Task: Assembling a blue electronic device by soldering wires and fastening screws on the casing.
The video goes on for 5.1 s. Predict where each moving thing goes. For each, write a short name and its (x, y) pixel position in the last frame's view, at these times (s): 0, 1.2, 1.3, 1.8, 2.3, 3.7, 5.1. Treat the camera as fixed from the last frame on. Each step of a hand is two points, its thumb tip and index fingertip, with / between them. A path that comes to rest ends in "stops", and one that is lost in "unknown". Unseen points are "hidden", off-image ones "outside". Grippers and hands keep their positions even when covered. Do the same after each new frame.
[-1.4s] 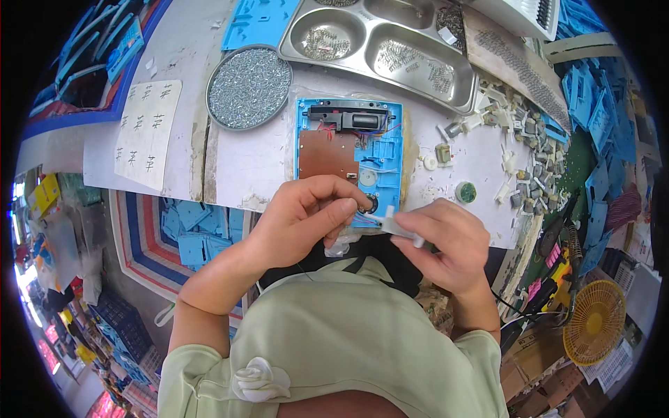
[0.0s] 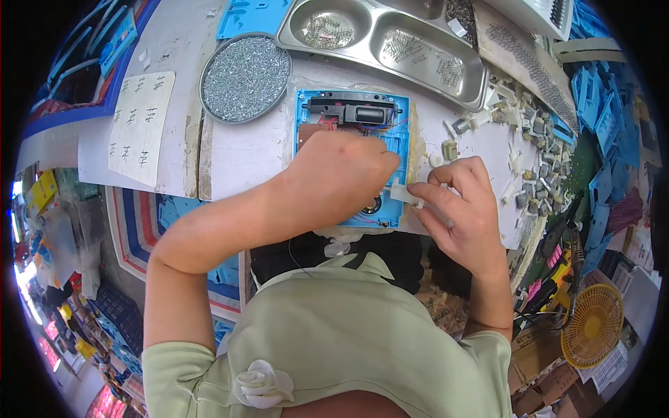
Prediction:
white plastic bracket: (403, 194) (384, 176) (384, 177) (392, 176) stops
small metal motor with white plastic mount: hidden hidden hidden hidden (477, 198) (476, 193) (415, 209)
left hand: (378, 181)/(382, 171) (361, 157)/(354, 156) (361, 158)/(354, 156) (355, 161)/(349, 157) (454, 205)/(460, 172) (550, 113)/(551, 98) (394, 221)/(395, 204)
right hand: (424, 208)/(417, 188) (400, 189)/(399, 168) (398, 188)/(396, 168) (487, 203)/(498, 189) (476, 212)/(488, 193) (480, 210)/(475, 183) (413, 226)/(406, 181)

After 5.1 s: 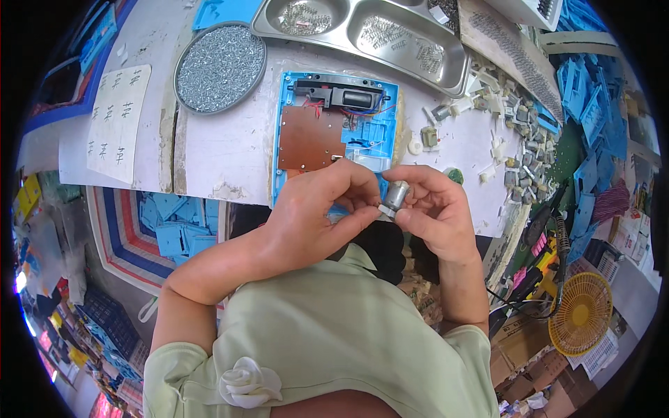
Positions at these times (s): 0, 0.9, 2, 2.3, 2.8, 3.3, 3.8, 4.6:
small metal motor with white plastic mount: (394, 198) (379, 211) (381, 135) (378, 134) (369, 133) stops
left hand: (372, 211)/(373, 193) (351, 212)/(357, 205) (365, 127)/(372, 101) (366, 127)/(372, 111) (357, 119)/(353, 106) (358, 130)/(360, 121) (350, 127)/(353, 117) (303, 111)/(308, 89)
right hand: (392, 215)/(384, 168) (385, 218)/(392, 205) (380, 145)/(388, 123) (393, 135)/(398, 112) (379, 141)/(386, 131) (339, 184)/(345, 174) (374, 118)/(376, 100) (379, 132)/(387, 127)

